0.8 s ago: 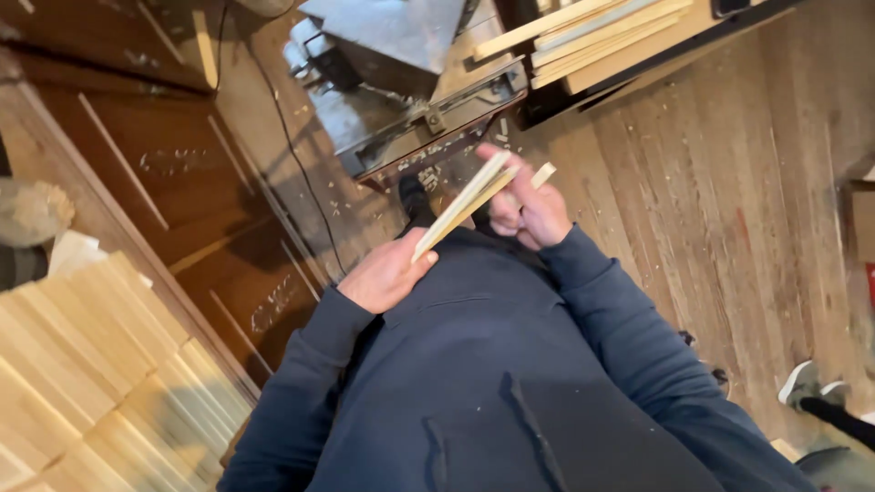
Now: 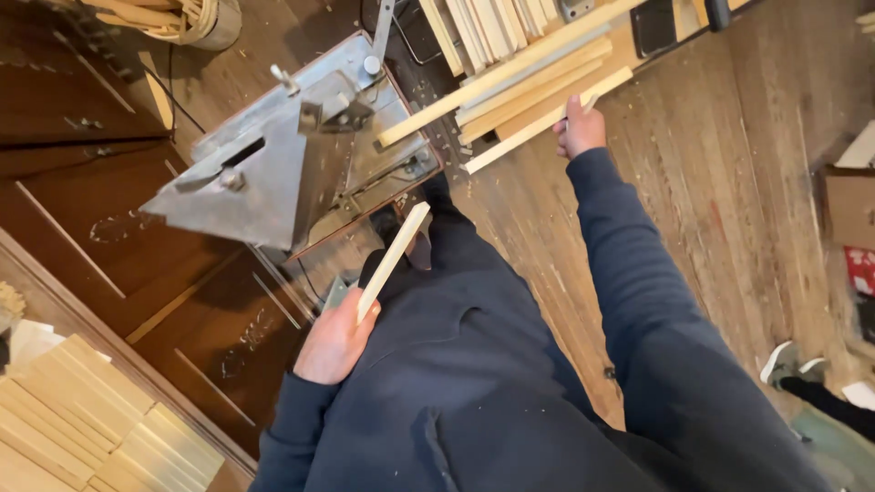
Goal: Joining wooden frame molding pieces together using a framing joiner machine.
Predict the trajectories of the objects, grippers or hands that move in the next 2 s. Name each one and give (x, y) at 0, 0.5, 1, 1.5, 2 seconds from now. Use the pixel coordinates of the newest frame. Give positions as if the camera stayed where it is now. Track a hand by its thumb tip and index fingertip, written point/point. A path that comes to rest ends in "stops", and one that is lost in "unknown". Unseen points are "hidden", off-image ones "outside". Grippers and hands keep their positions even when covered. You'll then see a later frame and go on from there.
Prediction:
pale wooden molding strip: (390, 264) (409, 250) (425, 231) (424, 210) (414, 180)
yellowish wooden molding strip: (550, 120) (528, 100) (528, 100) hidden hidden
small wooden offcut: (562, 126) (524, 120) (472, 112) (479, 140) hidden
left hand: (377, 309)/(368, 305) (396, 299)/(388, 292) (390, 257)/(390, 248) (389, 238)/(382, 210) (385, 212)/(369, 186)
right hand: (579, 94)/(564, 115) (556, 76)/(545, 96) (478, 99)/(457, 79) (470, 128)/(438, 122) (470, 135)/(443, 143)

